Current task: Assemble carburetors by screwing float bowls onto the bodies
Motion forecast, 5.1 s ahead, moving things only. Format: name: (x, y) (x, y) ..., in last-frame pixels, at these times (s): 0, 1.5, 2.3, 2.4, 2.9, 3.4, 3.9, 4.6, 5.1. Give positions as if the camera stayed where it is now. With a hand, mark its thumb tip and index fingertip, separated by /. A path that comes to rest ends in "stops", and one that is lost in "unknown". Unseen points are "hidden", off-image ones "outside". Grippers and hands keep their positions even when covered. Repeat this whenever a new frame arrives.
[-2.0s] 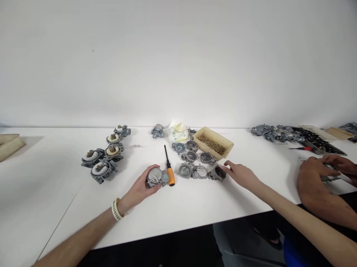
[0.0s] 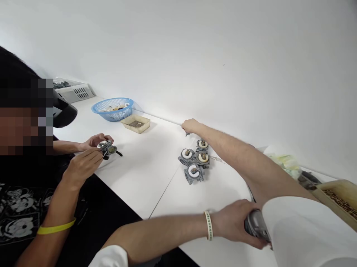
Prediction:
gray carburetor with float bowl: (258, 225) (263, 224) (251, 204) (250, 202) (251, 206) (258, 215) (260, 223) (260, 228) (262, 228)
red-handled screwdriver: hidden outside outside outside outside (356, 247) (318, 234) (295, 227) (310, 249)
left hand: (272, 261)/(269, 213) (269, 246)/(264, 209) (262, 220)/(251, 192) (262, 219)/(251, 192) (260, 222)/(252, 193) (261, 231)/(262, 202) (260, 238)/(269, 210) (257, 242)/(266, 214) (260, 246)/(267, 213)
right hand: (183, 132)/(185, 129) outside outside outside outside outside (292, 224)/(291, 224) (269, 219)/(277, 225) (275, 227)/(280, 233)

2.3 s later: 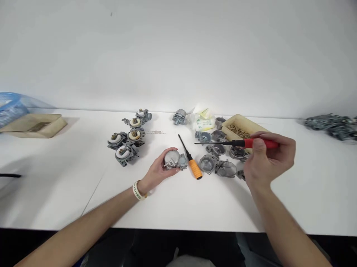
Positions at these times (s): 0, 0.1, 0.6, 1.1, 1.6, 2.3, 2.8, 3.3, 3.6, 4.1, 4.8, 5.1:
gray carburetor with float bowl: (175, 160) (173, 160) (176, 162) (180, 166) (182, 171) (183, 175) (182, 175) (182, 177) (181, 179) (182, 177) (181, 177) (183, 179)
red-handled screwdriver: (241, 143) (257, 146) (238, 151) (221, 155) (206, 159) (198, 161) (204, 171) (203, 174) (200, 173) (204, 172) (196, 159) (201, 162)
left hand: (180, 169)/(176, 151) (180, 168)/(176, 151) (181, 171)/(178, 152) (183, 177)/(183, 155) (183, 182)/(187, 159) (182, 186)/(186, 163) (183, 188)/(183, 162) (182, 192)/(184, 163) (185, 195)/(183, 164) (184, 192)/(183, 161) (183, 190)/(183, 162) (183, 194)/(185, 164)
right hand: (258, 137)/(266, 138) (282, 135)/(293, 135) (242, 132)/(247, 131) (247, 131)/(248, 132) (192, 160)/(195, 161) (184, 165)/(191, 166) (185, 168)/(191, 171) (186, 169)/(186, 171) (186, 168)/(185, 172) (180, 162)/(185, 167) (178, 163)/(180, 166) (183, 165)/(184, 168)

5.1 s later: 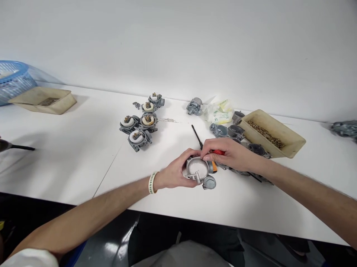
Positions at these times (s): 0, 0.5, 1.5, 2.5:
gray carburetor with float bowl: (200, 171) (201, 171) (200, 175) (198, 163)
red-handled screwdriver: (224, 156) (231, 165) (230, 169) (244, 139)
left hand: (200, 185)/(202, 156) (200, 185)/(204, 155) (204, 186)/(203, 160) (199, 177)/(199, 152)
right hand: (204, 157)/(203, 160) (205, 158)/(208, 159) (208, 167)/(207, 165) (271, 99)/(263, 119)

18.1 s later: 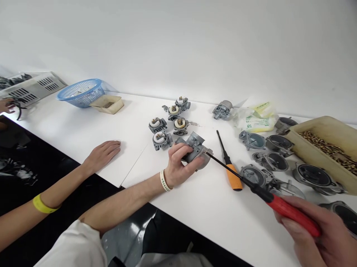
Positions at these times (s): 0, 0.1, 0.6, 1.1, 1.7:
red-handled screwdriver: hidden (267, 195) (264, 206) (259, 200) (254, 198)
left hand: (199, 155)/(201, 159) (199, 156)/(202, 161) (200, 158)/(204, 163) (204, 158)/(206, 157) (197, 147)/(196, 138)

